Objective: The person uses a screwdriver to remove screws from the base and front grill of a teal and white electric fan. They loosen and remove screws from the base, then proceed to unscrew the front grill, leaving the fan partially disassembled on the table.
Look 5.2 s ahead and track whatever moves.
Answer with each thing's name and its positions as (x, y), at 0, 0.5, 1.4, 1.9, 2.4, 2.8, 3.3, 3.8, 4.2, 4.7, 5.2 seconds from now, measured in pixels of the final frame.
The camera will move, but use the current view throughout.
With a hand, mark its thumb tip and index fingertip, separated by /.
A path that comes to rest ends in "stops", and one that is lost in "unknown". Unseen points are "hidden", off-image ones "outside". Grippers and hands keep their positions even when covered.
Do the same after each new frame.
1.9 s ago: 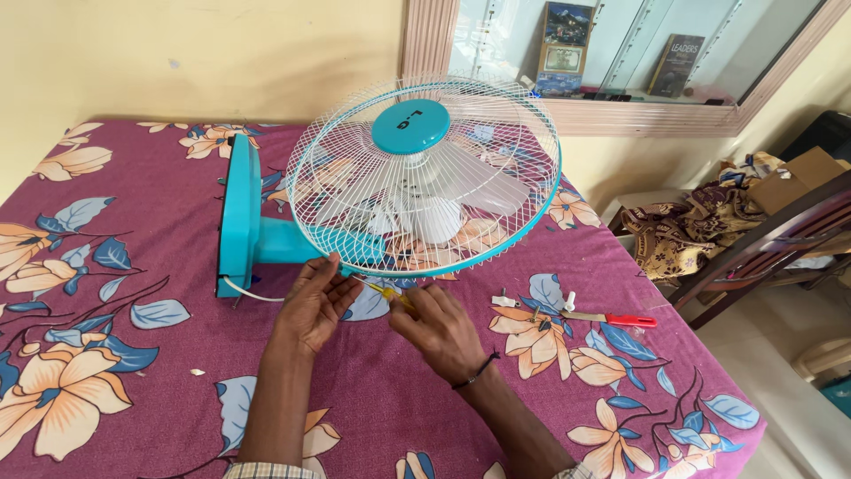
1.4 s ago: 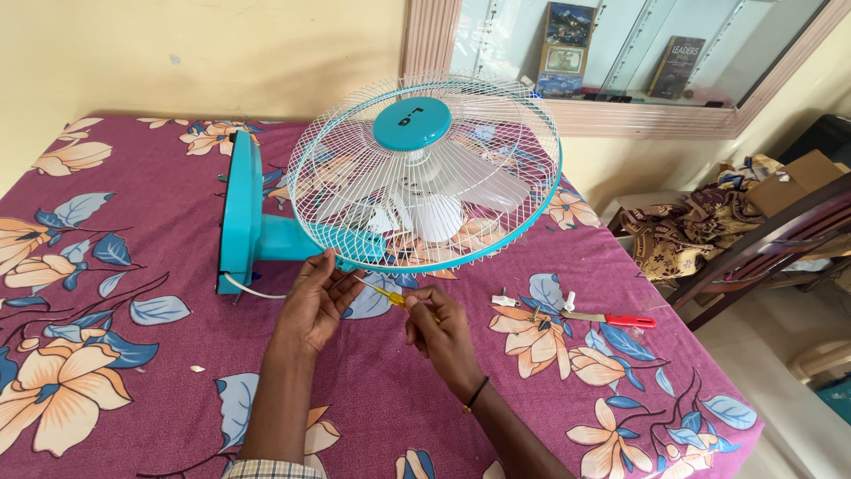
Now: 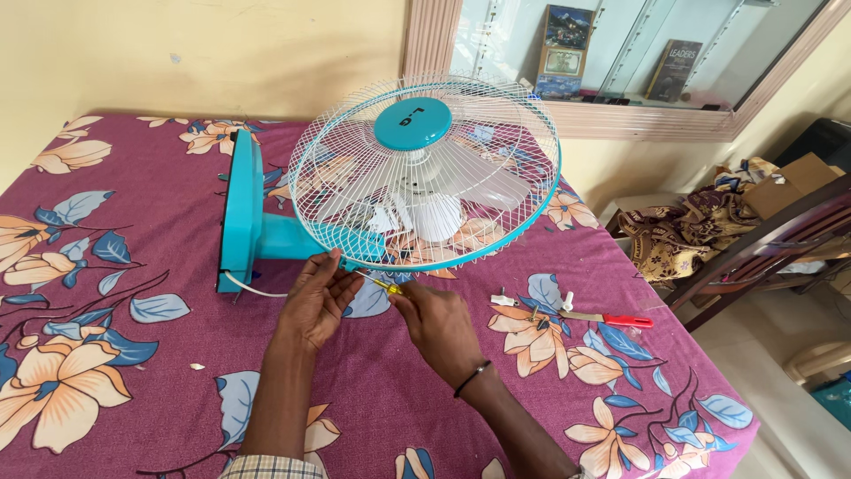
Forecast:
right hand: (395, 296)/(400, 302) (403, 290)/(395, 277) (397, 299)/(390, 305) (393, 298)/(392, 297) (399, 295)/(400, 286) (407, 300)/(411, 283) (403, 301)/(395, 308) (398, 301)/(395, 301) (398, 301)/(399, 295) (407, 288)/(393, 278) (413, 302)/(410, 278)

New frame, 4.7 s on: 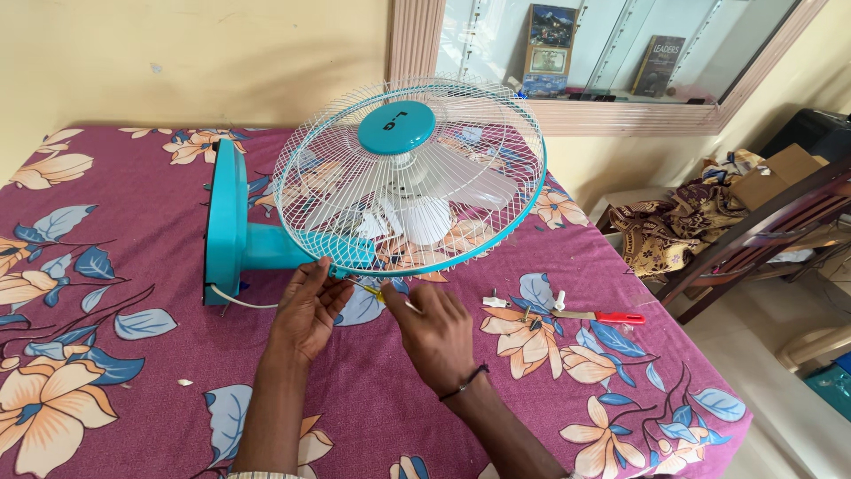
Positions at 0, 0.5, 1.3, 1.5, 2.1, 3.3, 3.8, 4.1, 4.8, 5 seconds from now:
yellow-handled screwdriver: (379, 294) (394, 296) stops
right hand: (398, 294)/(384, 284) (405, 308)/(402, 284) (397, 305)/(399, 307) (397, 305)/(400, 306) (396, 309)/(398, 309) (400, 298)/(401, 299) stops

